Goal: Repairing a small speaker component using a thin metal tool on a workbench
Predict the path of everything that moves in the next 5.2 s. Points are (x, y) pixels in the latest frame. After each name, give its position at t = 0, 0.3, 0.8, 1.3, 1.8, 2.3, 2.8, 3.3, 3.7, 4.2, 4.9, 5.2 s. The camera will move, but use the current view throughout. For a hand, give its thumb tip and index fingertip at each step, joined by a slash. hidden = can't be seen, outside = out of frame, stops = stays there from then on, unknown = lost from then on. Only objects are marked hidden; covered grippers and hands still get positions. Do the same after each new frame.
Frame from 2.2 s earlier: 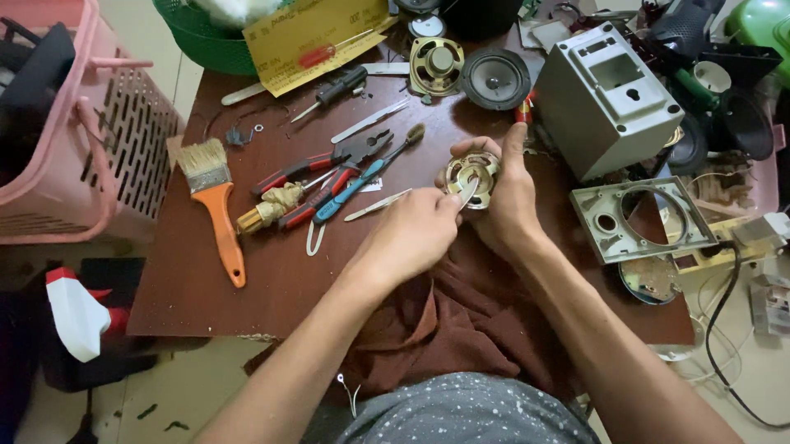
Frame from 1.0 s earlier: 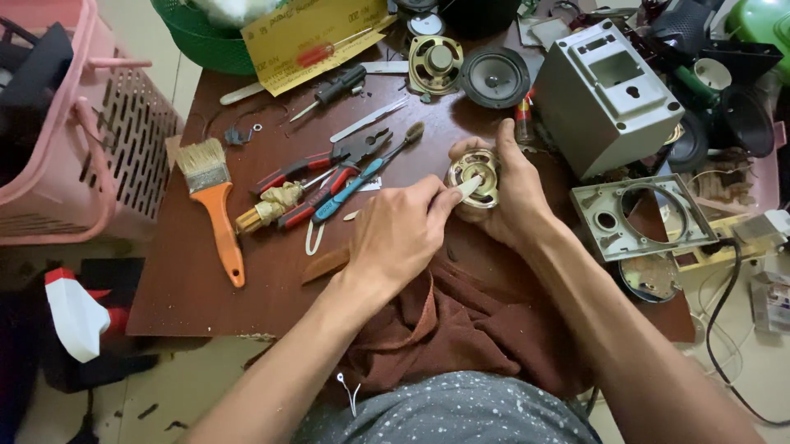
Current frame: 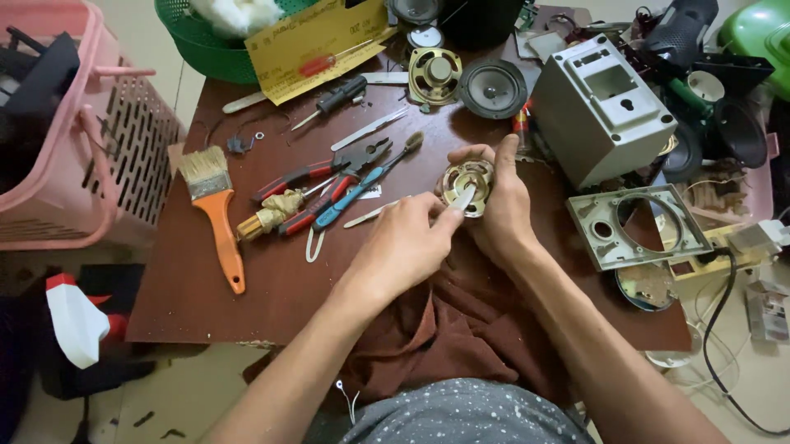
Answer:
small round brass speaker frame: (467, 187) (473, 184) (483, 173) (474, 174) (470, 178) (474, 178) (480, 177) (481, 175) (463, 181) (467, 186) (467, 187) (477, 184)
knife with wooden handle: (432, 231) (416, 244) (449, 244) (454, 272) (443, 262) (465, 235) (428, 262) (418, 228) (400, 216) (396, 219) (356, 197) (354, 198)
left hand: (455, 212)/(447, 226) (421, 226)/(414, 246) (449, 227)/(451, 264) (458, 219)/(471, 243) (457, 229)/(447, 266) (457, 250)/(451, 248) (446, 213)/(464, 239) (443, 216)/(431, 228) (422, 207)/(409, 222) (410, 229)/(399, 212) (377, 202)/(355, 178) (374, 199)/(350, 176)
right hand: (520, 134)/(452, 155) (531, 134)/(462, 149) (541, 135)/(483, 137) (530, 135)/(473, 140) (519, 138)/(456, 147) (519, 138)/(464, 143) (536, 137)/(475, 140) (538, 135)/(475, 140) (470, 150)/(460, 154) (480, 150)/(473, 150) (470, 179)/(501, 145) (454, 205)/(487, 162)

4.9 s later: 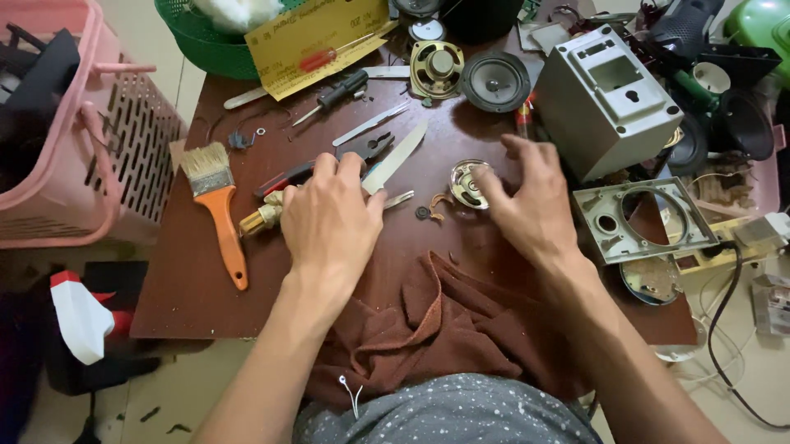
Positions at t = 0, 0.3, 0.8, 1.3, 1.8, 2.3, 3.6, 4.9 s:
small round brass speaker frame: (470, 184) (481, 181) (474, 174) (480, 162) (478, 165) (471, 164) (459, 189) (458, 189)
knife with wooden handle: (359, 194) (357, 196) (361, 197) (366, 197) (366, 201) (366, 201) (367, 210) (371, 196)
blue toothbrush: (369, 170) (369, 170) (369, 170) (369, 170) (369, 170) (369, 170) (382, 184) (390, 188)
left hand: (380, 199)/(358, 175) (378, 196)/(353, 173) (378, 199)/(355, 175) (378, 199)/(356, 173) (472, 236)/(469, 216) (471, 241)/(464, 226) (385, 209)/(370, 194) (379, 200)/(372, 191)
right hand: (474, 176)/(505, 141) (458, 202)/(491, 158) (478, 180)/(456, 159) (508, 156)/(498, 143) (487, 168)/(500, 140) (490, 169)/(493, 144) (429, 213)/(461, 154) (445, 195)/(461, 158)

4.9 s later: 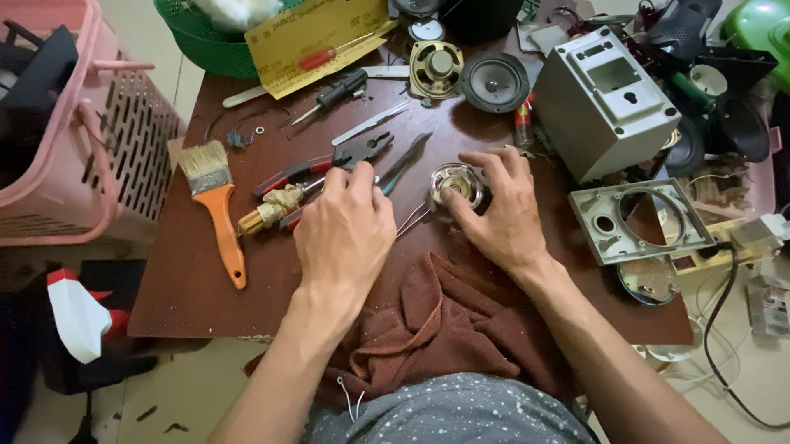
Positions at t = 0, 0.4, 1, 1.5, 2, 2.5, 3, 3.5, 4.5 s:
knife with wooden handle: (369, 194) (437, 233) (389, 212) (402, 240) (412, 238) (427, 256) (419, 242) (427, 247) (467, 271)
blue toothbrush: (389, 186) (405, 183) stops
left hand: (377, 198)/(370, 189) (436, 201)/(441, 190) (421, 180)/(433, 180) (446, 213)/(435, 190) (456, 213)/(443, 213) (445, 230)/(456, 220) (451, 213)/(455, 208) (457, 216)/(458, 212) (475, 222)/(461, 217)
right hand: (443, 193)/(460, 155) (469, 179)/(455, 149) (430, 208)/(464, 143) (436, 211)/(454, 157) (438, 219)/(447, 158) (437, 218)/(440, 158) (445, 217)/(441, 155) (441, 222)/(441, 158) (472, 215)/(467, 172)

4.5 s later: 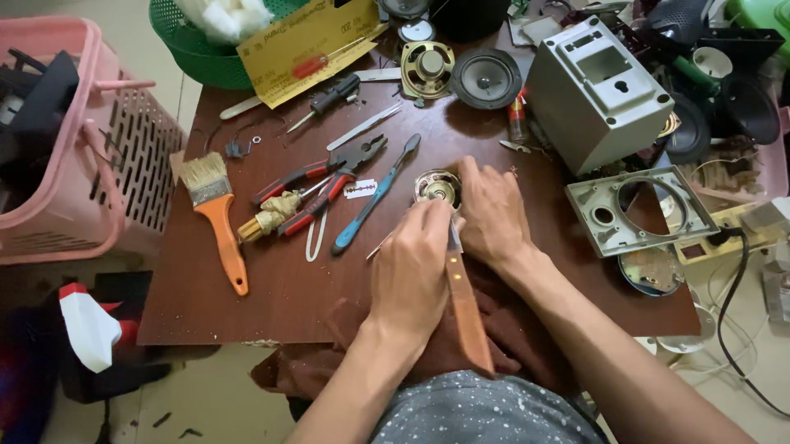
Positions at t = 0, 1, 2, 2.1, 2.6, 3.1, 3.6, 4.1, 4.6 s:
knife with wooden handle: (457, 274) (442, 267) (438, 253) (442, 259) (437, 260) (442, 259) stops
left hand: (463, 225)/(449, 220) (456, 226)/(449, 224) (444, 224)/(448, 217) (446, 224)/(449, 219) (451, 218)/(446, 217) stops
right hand: (466, 217)/(459, 174) (447, 213)/(455, 170) (450, 207)/(454, 171) (450, 207)/(454, 171) (454, 211)/(455, 172) (453, 210)/(452, 173) (444, 207)/(453, 171) (452, 212)/(452, 169) (455, 210)/(454, 169)

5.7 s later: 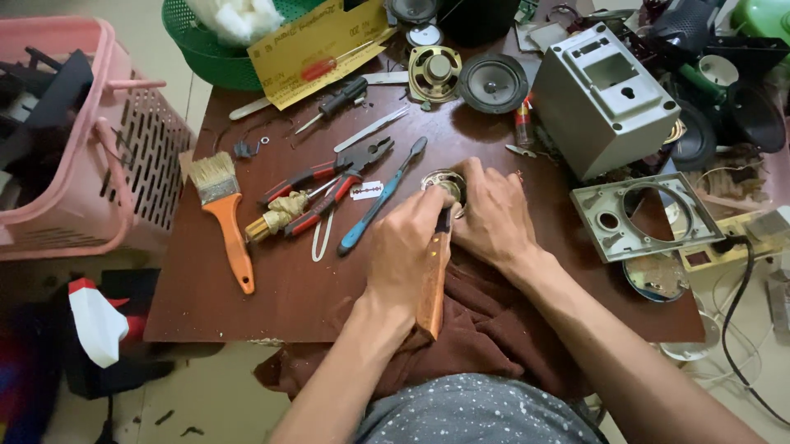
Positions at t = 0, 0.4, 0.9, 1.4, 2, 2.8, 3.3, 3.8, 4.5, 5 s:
knife with wooden handle: (438, 252) (438, 250) (385, 248) (393, 246) (391, 213) (411, 255) (428, 253) (399, 244) (394, 243) (429, 251)
left hand: (454, 212)/(453, 210) (463, 208)/(448, 205) (413, 208)/(421, 195) (434, 205)/(432, 202) (440, 194)/(438, 193) stops
right hand: (455, 209)/(457, 170) (456, 208)/(462, 164) (428, 221)/(458, 170) (432, 216)/(452, 174) (428, 216)/(449, 171) (436, 217)/(449, 173) (432, 214)/(446, 172) (435, 218)/(449, 173) (438, 222)/(431, 163) (437, 224)/(429, 164)

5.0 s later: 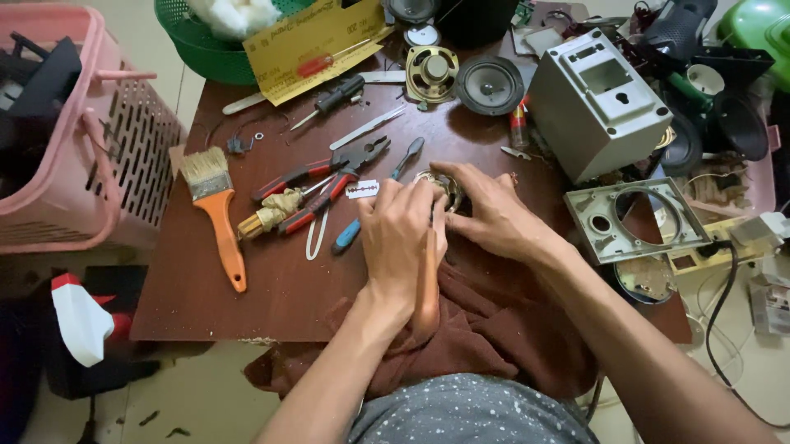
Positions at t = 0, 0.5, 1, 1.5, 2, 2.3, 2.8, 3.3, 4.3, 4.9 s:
knife with wooden handle: (430, 252) (439, 252) (452, 253) (468, 257) (475, 253) (454, 254) (462, 251) (446, 250) (467, 253) (446, 252)
left hand: (444, 198)/(443, 198) (447, 198)/(443, 200) (451, 202)/(451, 204) (450, 216)/(453, 208) (442, 206)/(447, 200) (457, 200)/(455, 197) (456, 199)/(456, 197) (456, 200)/(457, 196) (438, 198)/(445, 195) (458, 196)/(449, 197)
right hand: (437, 224)/(430, 164) (440, 223)/(432, 164) (434, 222)/(441, 167) (437, 218)/(444, 164) (442, 221)/(440, 168) (452, 205)/(448, 164) (446, 216)/(449, 163) (449, 199)/(454, 168) (448, 211)/(458, 176) (442, 206)/(455, 172)

